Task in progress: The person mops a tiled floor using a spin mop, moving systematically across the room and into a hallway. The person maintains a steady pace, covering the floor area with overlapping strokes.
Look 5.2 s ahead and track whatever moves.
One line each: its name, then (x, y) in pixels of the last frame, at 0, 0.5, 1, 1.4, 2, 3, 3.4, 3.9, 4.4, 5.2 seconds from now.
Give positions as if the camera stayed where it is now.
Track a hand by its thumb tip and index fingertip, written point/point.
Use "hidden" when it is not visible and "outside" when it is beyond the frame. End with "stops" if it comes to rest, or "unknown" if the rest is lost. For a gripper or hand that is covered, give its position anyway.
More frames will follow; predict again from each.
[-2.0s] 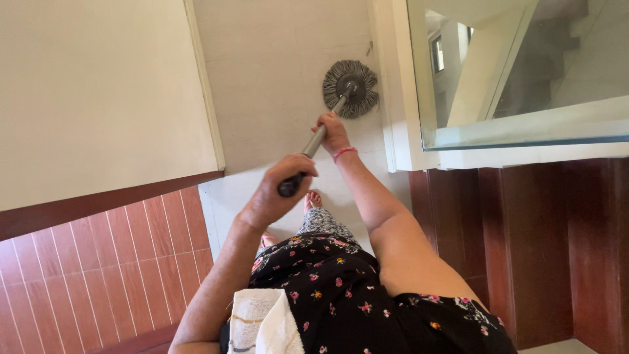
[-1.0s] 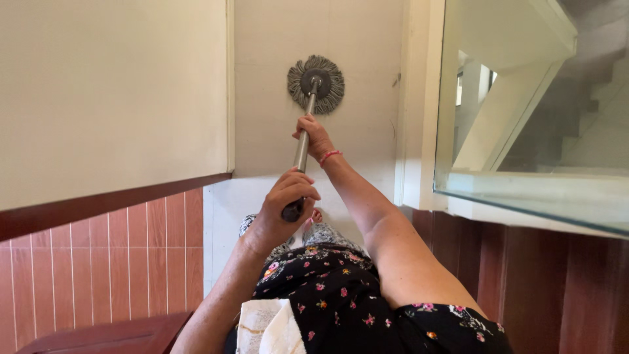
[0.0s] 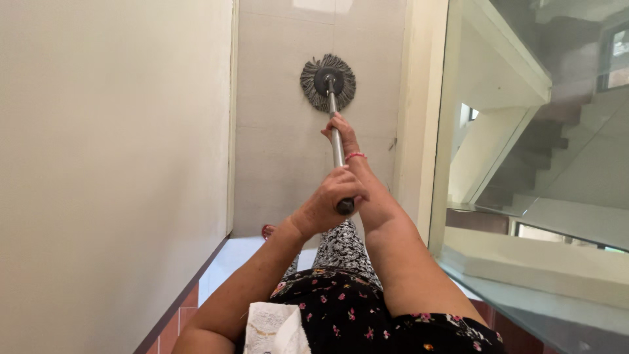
gray spin mop with metal handle: (333, 106) (371, 45) (418, 46) (395, 54) (274, 53) (392, 76) (411, 54) outside outside outside
left hand: (361, 201)/(365, 197) (401, 104)/(404, 98) (440, 117)/(450, 110) (405, 126)/(411, 120) (300, 133)/(296, 128) (389, 101)/(390, 92) (457, 102)/(463, 94) outside outside outside
right hand: (322, 133)/(329, 130) (345, 87)/(346, 79) (387, 88)/(392, 83) (366, 93)/(376, 88) (266, 106)/(270, 98) (345, 98)/(351, 98) (371, 85)/(378, 85) (341, 38)/(348, 38) (282, 2)/outside outside

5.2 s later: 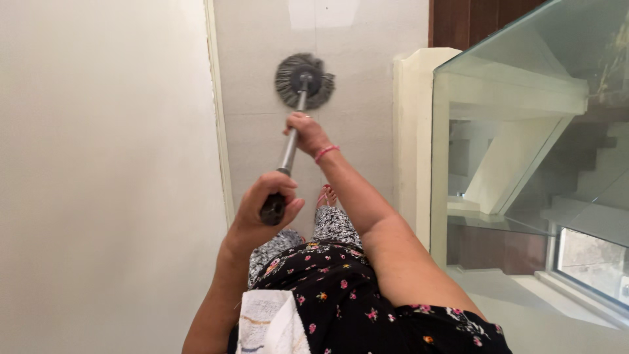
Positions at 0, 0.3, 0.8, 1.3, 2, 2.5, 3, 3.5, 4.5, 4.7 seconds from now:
gray spin mop with metal handle: (301, 104) (369, 92) (301, 56) (183, 18) outside outside outside outside outside outside
left hand: (301, 202)/(291, 183) (351, 179)/(350, 154) (244, 112)/(238, 101) (143, 77)/(125, 58) (235, 19)/(221, 18) outside outside outside outside outside
right hand: (286, 130)/(291, 128) (346, 115)/(353, 115) (293, 91)/(297, 88) (205, 76)/(202, 73) (250, 35)/(246, 29) outside outside outside outside outside

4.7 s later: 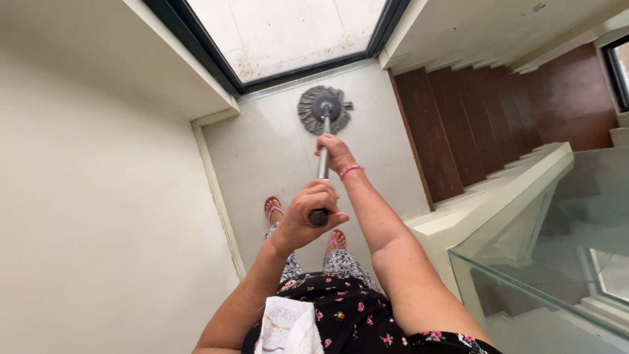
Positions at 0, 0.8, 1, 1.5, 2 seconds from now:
gray spin mop with metal handle: (326, 127) (254, 87) (248, 91) (371, 104) (473, 135)
left hand: (347, 222)/(332, 214) (243, 111)/(232, 122) (268, 111)/(254, 120) (380, 141)/(361, 140) (491, 161)/(473, 146)
right hand: (318, 154)/(320, 150) (255, 112)/(261, 116) (253, 125)/(252, 122) (331, 128)/(333, 125) (418, 143)/(419, 144)

